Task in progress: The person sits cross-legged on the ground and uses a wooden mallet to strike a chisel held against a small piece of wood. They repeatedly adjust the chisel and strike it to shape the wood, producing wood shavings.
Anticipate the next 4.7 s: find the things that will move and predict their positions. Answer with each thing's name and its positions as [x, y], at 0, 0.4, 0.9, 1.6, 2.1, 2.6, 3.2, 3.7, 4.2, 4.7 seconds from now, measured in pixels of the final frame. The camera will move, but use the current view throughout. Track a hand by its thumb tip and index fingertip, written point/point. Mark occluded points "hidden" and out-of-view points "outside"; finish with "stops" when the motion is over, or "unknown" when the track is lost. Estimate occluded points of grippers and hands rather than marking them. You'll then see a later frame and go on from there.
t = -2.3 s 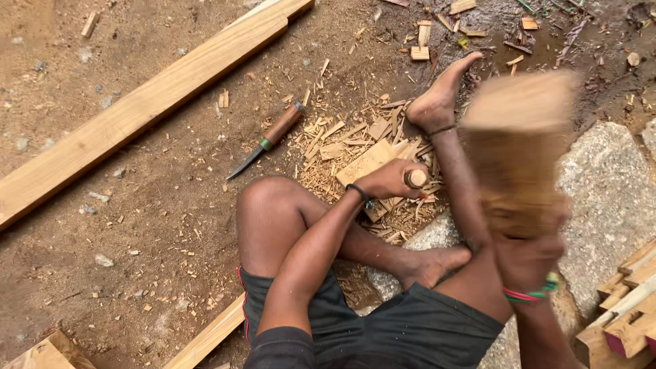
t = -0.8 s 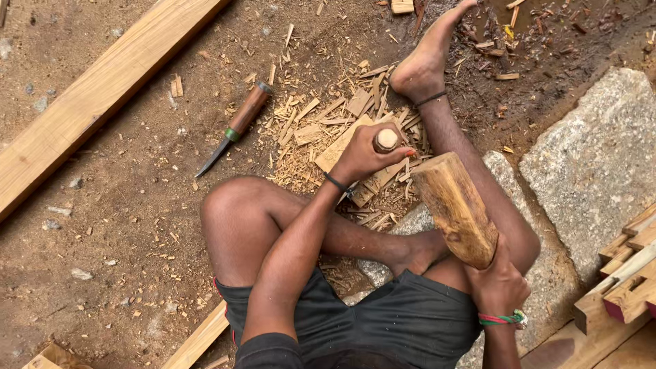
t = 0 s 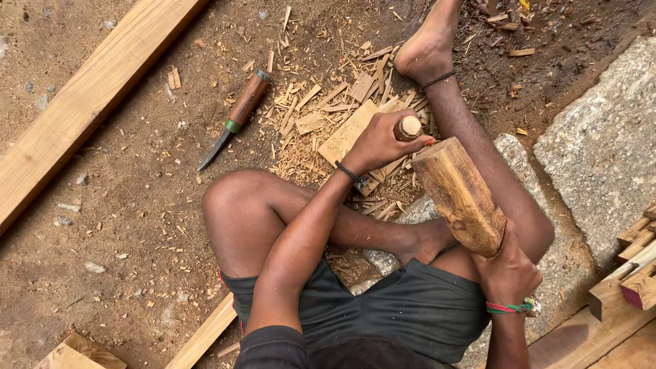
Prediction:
wooden mallet: [460, 195] [541, 169] [476, 145] [473, 165] [504, 170] [479, 145] [520, 156] [456, 168] [443, 169] [519, 211]
wood-handled flat chisel: [407, 129] [409, 134] [397, 155] [407, 112] [412, 129] [400, 144] [394, 157] [388, 159] [344, 125] [385, 164]
left hand: [431, 142]/[415, 134] [430, 146]/[412, 140] [414, 171]/[411, 156] [424, 124]/[419, 114] [431, 142]/[416, 135] [415, 159]/[408, 142] [413, 173]/[406, 162] [404, 174]/[401, 155] [367, 129]/[359, 130] [411, 180]/[411, 168]
right hand: [466, 247]/[511, 219] [507, 228]/[562, 214] [497, 207]/[558, 164] [478, 229]/[530, 194] [492, 231]/[553, 207] [502, 208]/[566, 170] [493, 220]/[574, 206] [467, 228]/[534, 199] [470, 232]/[510, 199] [478, 257]/[516, 244]

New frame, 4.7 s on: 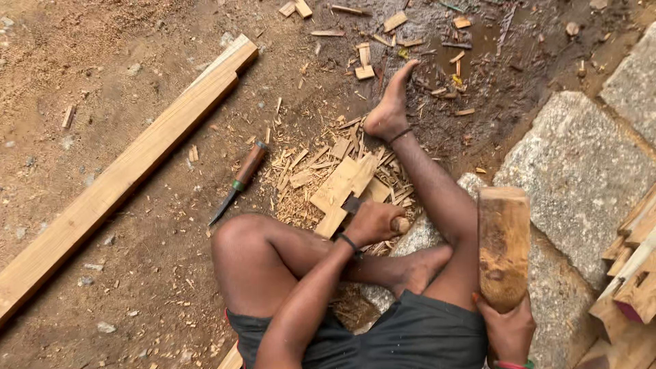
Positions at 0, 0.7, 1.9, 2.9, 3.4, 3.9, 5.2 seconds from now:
wooden mallet: [503, 246] [479, 260] [477, 268] [561, 207] [582, 189] [411, 193] [432, 204]
wood-handled flat chisel: [377, 215] [383, 197] [376, 214] [391, 209] [394, 212] hidden [394, 212]
left hand: [402, 227]/[400, 216] [415, 206]/[419, 198] [414, 213]/[403, 204] [409, 208]/[395, 198] [413, 218]/[405, 208] [406, 220]/[403, 201] [407, 231]/[411, 209]
right hand: [477, 295]/[510, 279] [477, 308]/[519, 287] [479, 316]/[516, 289] [482, 255]/[538, 241] [507, 237]/[573, 224] [455, 232]/[479, 202] [458, 253]/[496, 218]

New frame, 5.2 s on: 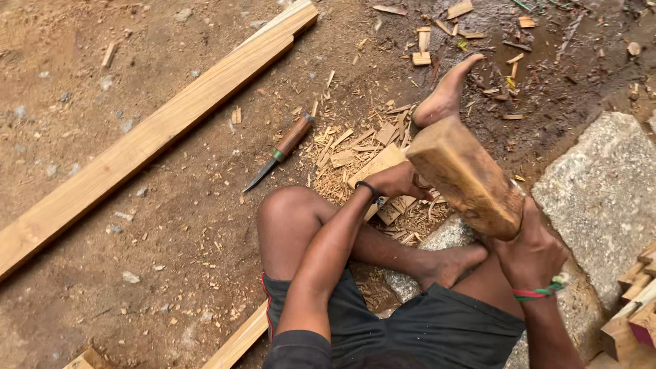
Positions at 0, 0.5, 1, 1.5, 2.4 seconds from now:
wooden mallet: [466, 177] [438, 180] [514, 202] [459, 235] [442, 232]
wood-handled flat chisel: [420, 182] [415, 172] [410, 161] [375, 125] [396, 154]
left hand: [431, 202]/[437, 182] [415, 198]/[423, 177] [427, 176]/[419, 167] [407, 140]/[373, 96] [421, 162]/[410, 156]
right hand: [484, 227]/[530, 197] [483, 218]/[504, 182] [504, 252]/[558, 242] [473, 283]/[497, 259] [463, 278]/[488, 246]

